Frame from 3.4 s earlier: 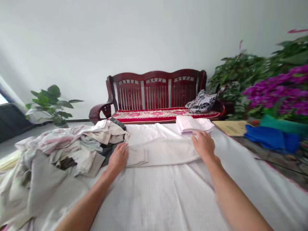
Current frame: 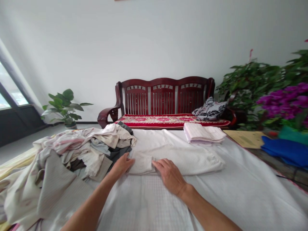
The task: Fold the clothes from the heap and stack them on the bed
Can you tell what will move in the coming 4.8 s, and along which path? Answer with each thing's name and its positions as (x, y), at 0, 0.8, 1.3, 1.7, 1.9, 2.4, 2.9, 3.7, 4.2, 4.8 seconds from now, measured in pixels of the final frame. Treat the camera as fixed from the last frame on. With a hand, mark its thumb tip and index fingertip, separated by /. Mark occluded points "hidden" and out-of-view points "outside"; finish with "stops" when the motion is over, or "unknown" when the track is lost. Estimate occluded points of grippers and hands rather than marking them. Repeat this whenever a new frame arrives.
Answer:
white ribbed garment: (176, 160) (179, 159) (186, 159) (191, 161) (192, 161) (187, 159) (187, 159) (184, 159) (184, 162) (172, 162)
right hand: (160, 169)/(152, 164) (162, 169)/(157, 169) (160, 170)/(160, 170) (163, 180)/(161, 173) (173, 182)/(166, 180) (184, 158)/(183, 156) (181, 162)/(178, 153) (186, 162)/(183, 155) (213, 156)/(217, 151) (186, 156)/(184, 152)

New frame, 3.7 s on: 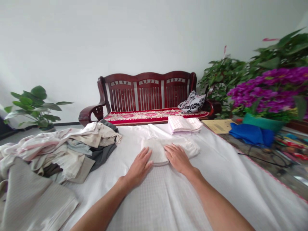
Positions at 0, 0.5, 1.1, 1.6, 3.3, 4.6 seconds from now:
white ribbed garment: (166, 149) (167, 152) (155, 154) (159, 152) (161, 149) (169, 151)
left hand: (151, 161)/(151, 150) (149, 145)/(144, 142) (135, 158)/(136, 148) (135, 167)/(139, 163) (146, 142)/(145, 142) (158, 145)/(163, 141)
right hand: (168, 152)/(165, 146) (191, 144)/(195, 138) (167, 146)/(165, 143) (149, 153)/(148, 143) (156, 161)/(149, 156) (172, 155)/(170, 153)

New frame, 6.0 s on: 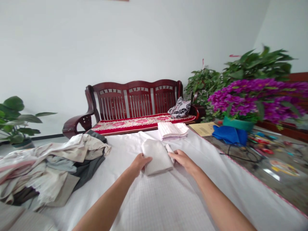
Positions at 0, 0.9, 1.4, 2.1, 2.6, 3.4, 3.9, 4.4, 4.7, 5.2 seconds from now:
white ribbed garment: (157, 156) (172, 126) (171, 124) stops

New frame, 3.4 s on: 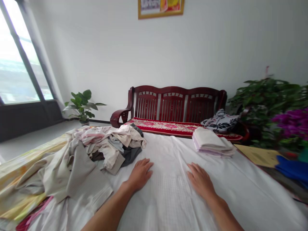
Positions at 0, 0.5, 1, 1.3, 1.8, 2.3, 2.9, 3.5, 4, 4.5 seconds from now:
pink printed long-sleeve shirt: (94, 135) (94, 135) (94, 135) (94, 135) (94, 135) (96, 133) (113, 121) (144, 155) (142, 146) (162, 172)
left hand: (150, 171)/(153, 164) (142, 163)/(145, 166) (142, 163)/(143, 167) (145, 161)/(147, 165) (142, 165)/(147, 167) (119, 131)/(120, 129) (132, 109)/(134, 109) (133, 149)/(137, 138) (128, 116)/(127, 117) (145, 161)/(147, 155)
right hand: (190, 171)/(188, 165) (190, 171)/(188, 165) (190, 172)/(188, 165) (190, 172)/(187, 165) (190, 172)/(188, 165) (190, 172)/(188, 165) (192, 169)/(189, 164) (184, 173)/(183, 164) (204, 160)/(203, 161) (226, 169)/(224, 164)

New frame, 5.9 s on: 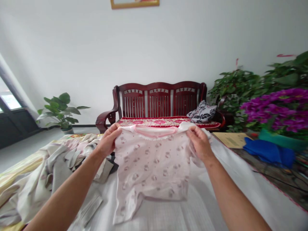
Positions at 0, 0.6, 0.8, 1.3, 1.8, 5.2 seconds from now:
pink printed long-sleeve shirt: (153, 164) (162, 144) (161, 169) (157, 182) (159, 181) (162, 174)
right hand: (187, 131)/(189, 133) (218, 102)/(220, 103) (187, 123)/(186, 124) (171, 173)/(168, 162) (175, 169)/(171, 164) (175, 145)/(171, 143)

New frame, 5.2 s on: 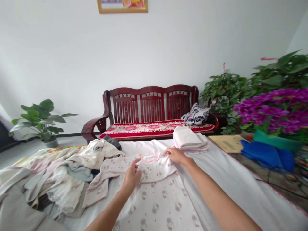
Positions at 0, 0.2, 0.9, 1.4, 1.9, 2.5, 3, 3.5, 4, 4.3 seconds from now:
pink printed long-sleeve shirt: (156, 192) (155, 191) (156, 195) (156, 197) (153, 195) (154, 194) (149, 198) (149, 199) (149, 194) (149, 193)
left hand: (140, 173)/(140, 161) (137, 165)/(134, 160) (133, 169)/(135, 163) (135, 170)/(132, 160) (133, 163)/(130, 155) (144, 167)/(144, 159) (92, 185)/(96, 170) (131, 168)/(141, 155) (119, 169)/(124, 164) (127, 168)/(128, 159)
right hand: (171, 155)/(165, 153) (173, 154)/(169, 148) (179, 170)/(173, 168) (172, 156)/(170, 155) (171, 159)/(168, 153) (164, 169)/(164, 159) (168, 165)/(165, 159) (166, 161)/(163, 161) (162, 154)/(165, 155) (160, 154)/(162, 155)

